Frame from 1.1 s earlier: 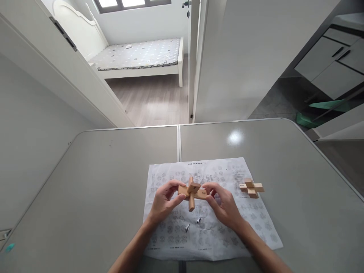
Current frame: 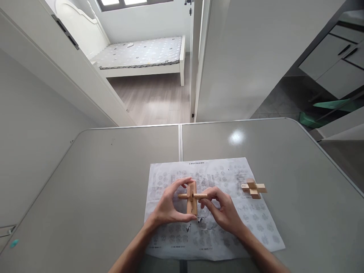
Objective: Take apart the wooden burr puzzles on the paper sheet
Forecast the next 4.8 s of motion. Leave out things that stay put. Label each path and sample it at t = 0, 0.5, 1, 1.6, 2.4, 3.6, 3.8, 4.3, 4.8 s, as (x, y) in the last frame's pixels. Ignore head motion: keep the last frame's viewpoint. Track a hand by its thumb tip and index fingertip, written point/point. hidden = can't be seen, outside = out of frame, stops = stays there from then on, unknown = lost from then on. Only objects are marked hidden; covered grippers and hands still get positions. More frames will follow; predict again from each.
flat slotted wooden puzzle piece: (190, 199) (180, 187) (166, 172) (169, 173) stops
flat slotted wooden puzzle piece: (195, 199) (189, 197) (193, 192) (196, 189) (190, 202) (162, 174) stops
flat wooden puzzle piece with C-shaped notch: (197, 196) (196, 196) (198, 191) (200, 189) (195, 199) (205, 185) stops
left hand: (196, 219)/(191, 179) (180, 206)/(177, 171) (173, 178)/(161, 164) (176, 181)/(170, 164) (198, 214)/(193, 185) (172, 180)/(158, 167) stops
right hand: (203, 199)/(203, 202) (203, 199)/(204, 203) (206, 193)/(207, 197) (208, 190)/(210, 193) (205, 199)/(210, 204) (214, 186)/(221, 193) stops

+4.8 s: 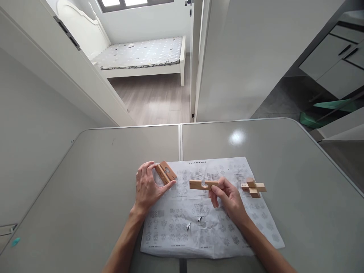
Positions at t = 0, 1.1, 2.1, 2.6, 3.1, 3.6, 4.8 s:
flat slotted wooden puzzle piece: (168, 171) (172, 173) (177, 179) (180, 182) (165, 173) (162, 174) (162, 174)
flat slotted wooden puzzle piece: (162, 174) (166, 179) (173, 184) (176, 187) (167, 185) (157, 182) (157, 182)
flat wooden puzzle piece with C-shaped notch: (204, 185) (198, 184) (194, 185) (183, 176) (169, 168) stops
pale notched wooden puzzle block: (253, 189) (253, 189) (253, 189) (253, 189) (253, 189) (253, 189) (210, 206)
pale notched wooden block with marked end: (246, 186) (246, 186) (246, 186) (246, 186) (246, 186) (246, 186) (202, 200)
left hand: (173, 181)/(159, 166) (174, 183)/(170, 164) (195, 205)/(200, 183) (185, 186)/(185, 177) (173, 175)/(166, 164) (181, 186)/(181, 178) (207, 220)/(200, 190)
right hand: (213, 185)/(221, 193) (205, 189)/(211, 196) (198, 194)/(200, 196) (199, 192)/(203, 198) (200, 192)/(203, 198) (203, 192)/(204, 197) (215, 200)/(216, 203)

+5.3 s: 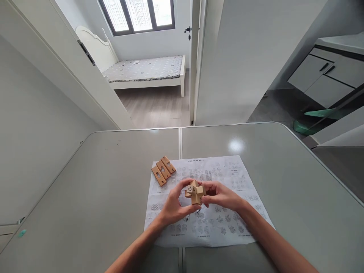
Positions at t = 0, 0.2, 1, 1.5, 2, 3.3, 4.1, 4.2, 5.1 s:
pale notched wooden puzzle block: (195, 193) (196, 193) (195, 190) (190, 182) (186, 182) (189, 183) (190, 185) stops
pale notched wooden puzzle block: (199, 191) (201, 191) (200, 188) (198, 185) (192, 186) (200, 178) (196, 184) stops
pale notched wooden block with marked end: (191, 190) (195, 196) (193, 193) (185, 182) (180, 179) (209, 188) (209, 181) (206, 179) (200, 180)
left hand: (201, 207)/(196, 182) (202, 206)/(197, 182) (201, 200)/(196, 178) (193, 192)/(190, 174) (187, 189)/(188, 172) (193, 189)/(187, 173) (194, 192)/(190, 173) (195, 193)/(190, 173) (196, 193)/(193, 174)
right hand: (200, 201)/(197, 201) (198, 201)/(204, 196) (197, 195)/(199, 192) (197, 193)/(195, 184) (206, 182)/(203, 182) (203, 186)/(207, 190) (206, 184)/(204, 176) (206, 183)/(202, 173) (202, 185)/(197, 175)

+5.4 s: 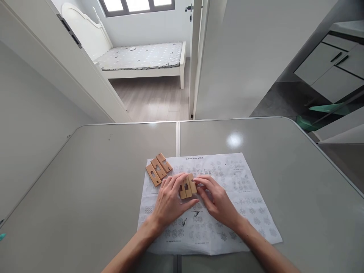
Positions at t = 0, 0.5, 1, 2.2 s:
pale notched wooden puzzle block: (182, 190) (180, 193) (175, 189) (161, 187)
pale notched wooden puzzle block: (187, 187) (186, 190) (180, 187) (168, 182)
pale notched wooden block with marked end: (193, 184) (192, 189) (185, 183) (175, 179)
left hand: (195, 198)/(189, 175) (196, 201)/(191, 180) (189, 192)/(182, 174) (147, 162)/(143, 157)

